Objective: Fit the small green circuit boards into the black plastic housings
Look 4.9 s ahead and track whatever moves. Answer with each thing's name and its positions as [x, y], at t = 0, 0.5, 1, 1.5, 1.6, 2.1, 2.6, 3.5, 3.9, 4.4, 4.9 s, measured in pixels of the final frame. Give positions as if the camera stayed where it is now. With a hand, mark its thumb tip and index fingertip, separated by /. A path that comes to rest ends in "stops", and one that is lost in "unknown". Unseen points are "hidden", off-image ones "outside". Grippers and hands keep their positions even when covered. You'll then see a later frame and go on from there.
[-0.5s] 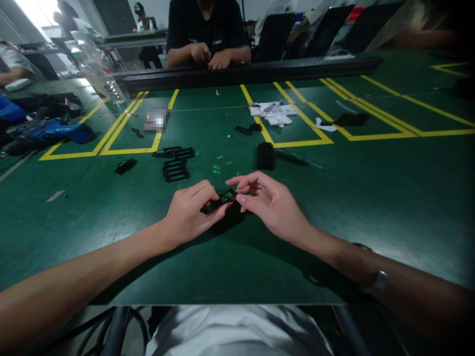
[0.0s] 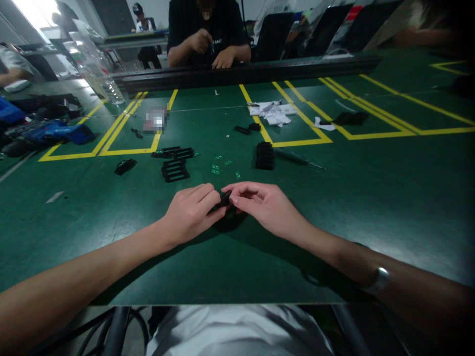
black plastic housing: [222, 201] [216, 201] [215, 204] [213, 205] [213, 205] [218, 204] [213, 199] [211, 200] [212, 204] stops
small green circuit board: [230, 208] [233, 222] [230, 224] [230, 201] [230, 200] [230, 200] [229, 194] [221, 195] [225, 197] [229, 195] [228, 193]
left hand: [223, 205]/[216, 207] [222, 203]/[215, 202] [217, 207]/[219, 201] [219, 212]/[218, 206] [220, 212]/[219, 205] [224, 213]/[229, 199] [221, 205]/[222, 197] [218, 206]/[217, 198] [220, 208]/[220, 204] [221, 213]/[223, 207] [216, 207]/[219, 205]
right hand: [231, 197]/[232, 203] [234, 203]/[233, 203] [236, 224]/[236, 223] [232, 204]/[236, 205] [233, 202]/[233, 201] [234, 200]/[229, 196] [235, 195]/[230, 193] [229, 199]/[225, 198] [226, 204]/[224, 206] [229, 198]/[231, 206] [228, 194]/[231, 203]

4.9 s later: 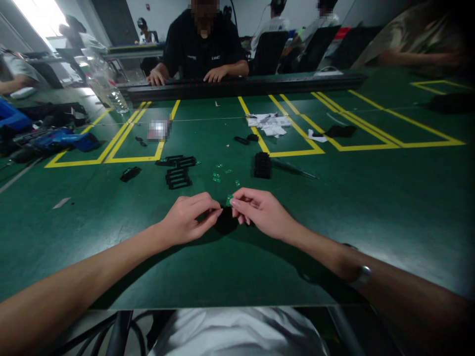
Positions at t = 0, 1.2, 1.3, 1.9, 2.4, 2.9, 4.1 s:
small green circuit board: [229, 200] [234, 204] [234, 204] [229, 210] stops
left hand: [218, 213]/[221, 211] [220, 217]/[232, 198] [221, 219]/[234, 200] [222, 218]/[231, 206] [223, 215]/[225, 209] [226, 221]/[221, 208] [222, 214]/[229, 202]

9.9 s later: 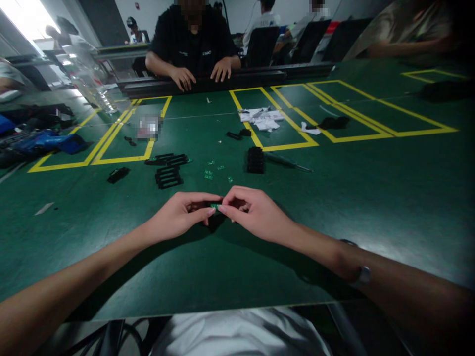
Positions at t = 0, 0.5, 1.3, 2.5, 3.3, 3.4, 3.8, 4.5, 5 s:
right hand: [221, 208]/[224, 212] [222, 207]/[224, 212] [222, 207]/[224, 211] [221, 204]/[223, 207] [223, 199]/[226, 199] [221, 201]/[222, 198] [221, 204]/[221, 204] stops

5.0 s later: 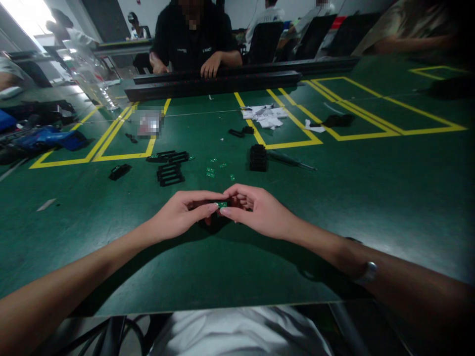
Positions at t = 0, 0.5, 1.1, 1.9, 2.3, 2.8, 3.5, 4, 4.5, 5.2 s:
small green circuit board: [222, 205] [220, 206] [221, 206] [219, 197] [218, 199] [218, 199] [219, 199] [218, 196] stops
left hand: [216, 208]/[226, 198] [218, 213]/[227, 200] [218, 212]/[228, 199] [217, 205]/[223, 191] [216, 204]/[223, 192] [216, 203]/[223, 193] [214, 204]/[224, 193] [217, 203]/[225, 190] [218, 200]/[226, 189] [217, 198]/[226, 189]
right hand: [221, 212]/[222, 205] [220, 213]/[221, 208] [221, 213]/[221, 207] [226, 199]/[225, 202] [225, 199]/[225, 202] [224, 198]/[225, 203] [224, 198]/[225, 202] [224, 197]/[224, 201] stops

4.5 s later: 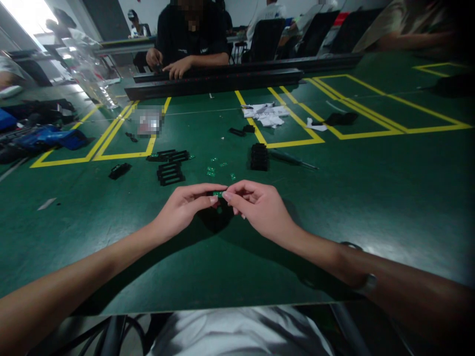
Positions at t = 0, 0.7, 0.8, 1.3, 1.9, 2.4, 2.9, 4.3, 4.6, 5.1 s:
right hand: [225, 195]/[224, 198] [225, 194]/[224, 199] [225, 195]/[224, 199] [225, 196]/[225, 198] [224, 197]/[225, 199] [224, 198]/[225, 199] [223, 202]/[225, 197] [223, 207]/[223, 200] stops

